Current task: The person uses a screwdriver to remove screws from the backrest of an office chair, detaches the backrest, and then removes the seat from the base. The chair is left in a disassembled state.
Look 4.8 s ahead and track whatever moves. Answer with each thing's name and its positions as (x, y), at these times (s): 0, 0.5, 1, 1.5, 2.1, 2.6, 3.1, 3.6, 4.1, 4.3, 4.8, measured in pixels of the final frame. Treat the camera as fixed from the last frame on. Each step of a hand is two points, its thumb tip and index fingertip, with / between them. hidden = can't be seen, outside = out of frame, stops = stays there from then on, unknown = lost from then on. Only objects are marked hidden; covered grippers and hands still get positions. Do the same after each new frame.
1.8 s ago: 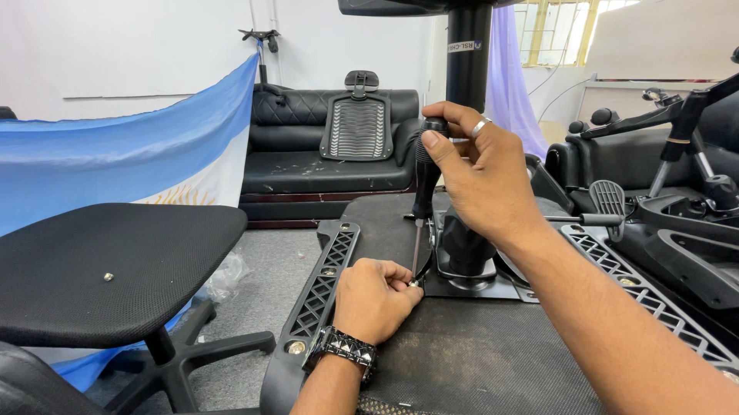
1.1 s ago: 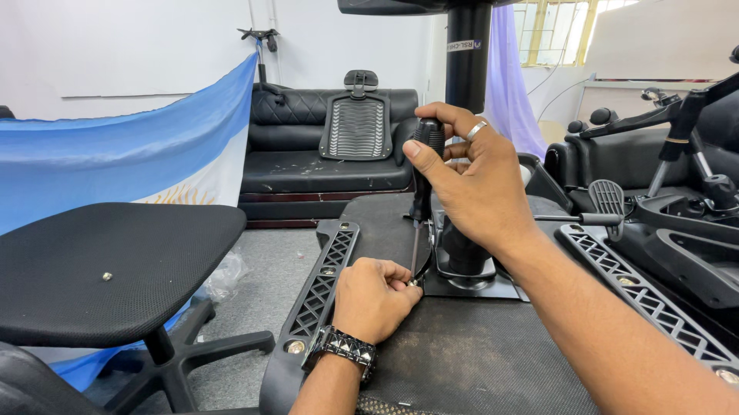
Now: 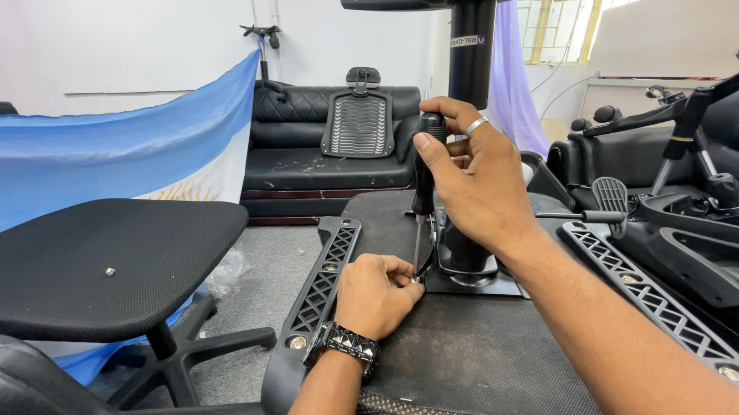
black-handled screwdriver: (424, 196) (422, 197) (426, 196) (424, 197) (433, 197) (434, 196) (438, 190) (513, 231) (461, 281) (452, 271) (557, 299)
small silver screw: (416, 280) (415, 281) (416, 280) (415, 281) (418, 280) (419, 279) (417, 272) (411, 262) hidden hidden hidden
left hand: (418, 287)/(411, 272) (420, 288)/(412, 271) (420, 286)/(414, 271) (419, 286)/(414, 272) (418, 287)/(417, 269) (420, 287)/(419, 269) (419, 278)/(416, 266) (419, 271)/(405, 259) (397, 267)/(391, 234) (409, 272)/(404, 240) (433, 270)/(428, 269)
right hand: (419, 140)/(422, 110) (424, 136)/(417, 111) (427, 137)/(423, 109) (414, 145)/(422, 111) (427, 140)/(436, 110) (443, 133)/(436, 107) (436, 137)/(455, 95) (483, 151)/(494, 149) (391, 267)/(433, 269) (406, 259)/(436, 275) (470, 283)/(494, 296)

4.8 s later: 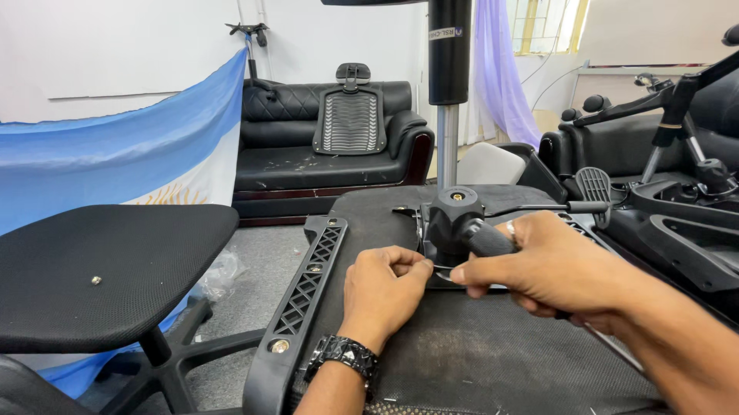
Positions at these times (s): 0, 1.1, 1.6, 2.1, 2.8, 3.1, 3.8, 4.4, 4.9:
black-handled screwdriver: (547, 290) outside hidden hidden (715, 311) (596, 279) (548, 281) stops
left hand: (425, 266)/(421, 265) (724, 316)/(687, 301) (705, 323)/(682, 320) (698, 320)/(677, 323) (688, 331)/(653, 309) (444, 182)/(436, 183) (424, 254)/(425, 246) (414, 262)/(427, 254) (416, 266)/(428, 254)
right hand: (462, 278)/(485, 290) outside outside outside (638, 264)/(637, 264) (551, 223)/(548, 224) (482, 255)/(494, 259) (480, 258)/(501, 265) (483, 261)/(505, 269)

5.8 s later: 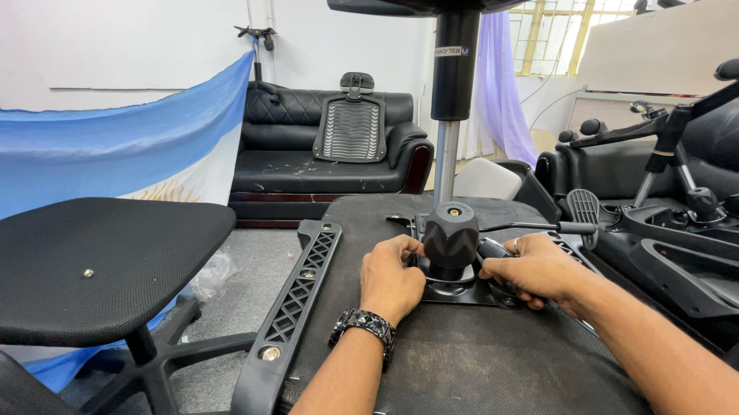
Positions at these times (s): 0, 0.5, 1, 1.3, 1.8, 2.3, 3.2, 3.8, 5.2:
black-handled screwdriver: (533, 288) (538, 289) (528, 290) (534, 285) (511, 223) (516, 207) (519, 210) (523, 208) (510, 177)
left hand: (405, 273)/(423, 253) (440, 273)/(420, 234) (462, 284)/(426, 254) (464, 283)/(429, 252) (469, 272)/(423, 253) (466, 276)/(422, 244) (473, 269)/(430, 231) (438, 196)/(428, 218) (447, 210)/(438, 222)
right hand: (485, 271)/(498, 281) (496, 252)/(495, 245) (487, 229)/(490, 247) (487, 216)/(491, 228) (525, 185)/(523, 206) (543, 193)/(537, 195) (539, 192)/(564, 199) (540, 191)/(563, 195) (525, 150)/(564, 145)

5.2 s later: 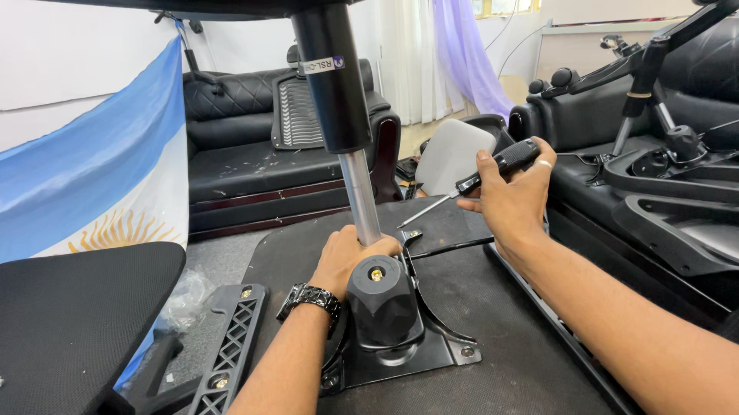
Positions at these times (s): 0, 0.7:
right hand: (481, 151)/(530, 134) (467, 163)/(508, 144)

